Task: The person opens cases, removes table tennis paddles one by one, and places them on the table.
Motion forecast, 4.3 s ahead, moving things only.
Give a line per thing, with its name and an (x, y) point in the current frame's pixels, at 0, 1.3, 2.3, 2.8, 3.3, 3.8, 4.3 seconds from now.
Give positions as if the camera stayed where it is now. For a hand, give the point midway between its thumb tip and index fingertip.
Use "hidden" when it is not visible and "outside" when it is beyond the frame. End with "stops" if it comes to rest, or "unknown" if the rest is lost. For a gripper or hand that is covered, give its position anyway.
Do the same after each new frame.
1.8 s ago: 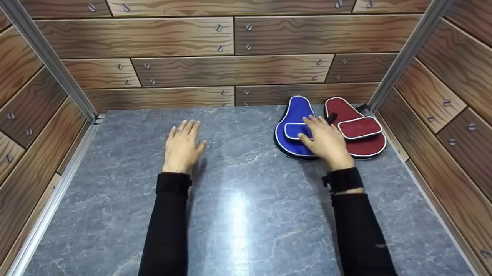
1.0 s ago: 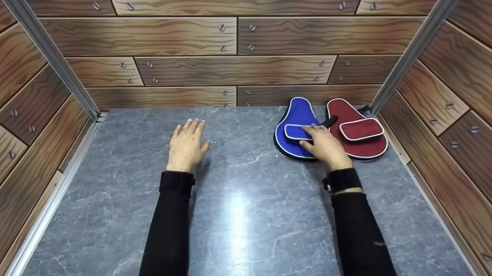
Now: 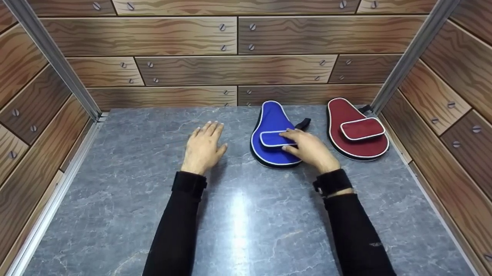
blue table tennis paddle case: (275, 136) (256, 146) (257, 146) (257, 147) (253, 146) (245, 142) (243, 142)
left hand: (233, 139) (265, 155) (266, 156) (267, 156) (264, 155) (254, 150) (253, 149)
right hand: (287, 144) (271, 154) (297, 152) (299, 161) (294, 154) (286, 151) (284, 156)

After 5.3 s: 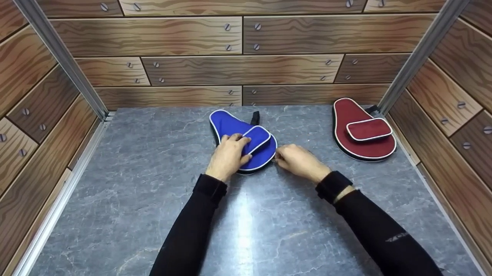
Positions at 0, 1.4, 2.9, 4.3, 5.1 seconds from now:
right hand: (284, 165) (291, 144) (292, 146) (293, 155) (286, 158)

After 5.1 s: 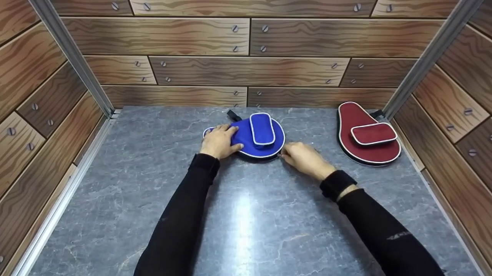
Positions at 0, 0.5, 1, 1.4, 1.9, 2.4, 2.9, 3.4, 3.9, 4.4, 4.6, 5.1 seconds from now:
blue table tennis paddle case: (250, 136) (250, 136) (250, 136) (252, 137) (254, 139) (255, 143) (254, 145) stops
left hand: (247, 140) (247, 141) (247, 141) (248, 144) (250, 150) (255, 159) (256, 155) (262, 147) (266, 149) stops
right hand: (289, 160) (284, 163) (287, 160) (292, 158) (296, 152) (297, 146) (296, 142) (293, 139) (290, 138) (290, 139) (290, 140) (291, 144)

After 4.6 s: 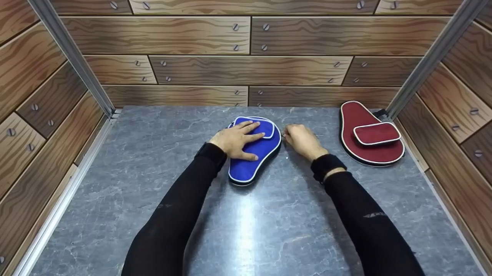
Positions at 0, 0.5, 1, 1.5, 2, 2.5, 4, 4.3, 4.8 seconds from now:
right hand: (291, 140) (292, 144) (291, 150) (288, 155) (284, 160) (281, 163) (267, 184) (270, 182) (276, 176)

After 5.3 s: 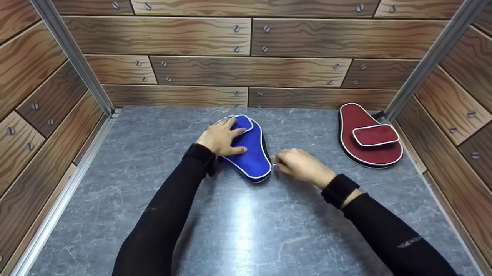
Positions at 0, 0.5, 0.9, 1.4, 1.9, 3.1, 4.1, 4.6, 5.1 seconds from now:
right hand: (284, 169) (290, 158) (291, 150) (293, 147) (294, 151) (292, 164) (282, 170) (277, 171) (276, 167)

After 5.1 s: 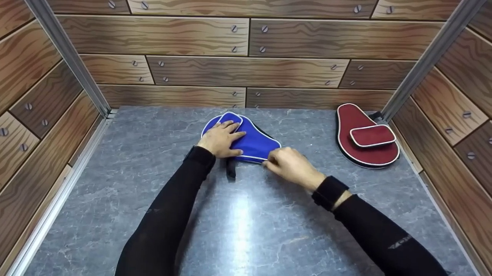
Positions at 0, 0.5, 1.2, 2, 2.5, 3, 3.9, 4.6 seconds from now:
blue table tennis paddle case: (238, 140) (240, 144) (247, 152) (247, 153) (247, 153) (247, 154) (246, 152) (242, 149)
left hand: (251, 146) (251, 151) (251, 160) (267, 173) (272, 187) (266, 194) (262, 193) (254, 188)
right hand: (274, 167) (283, 149) (288, 151) (290, 153) (289, 155) (288, 155) (284, 161) (281, 164)

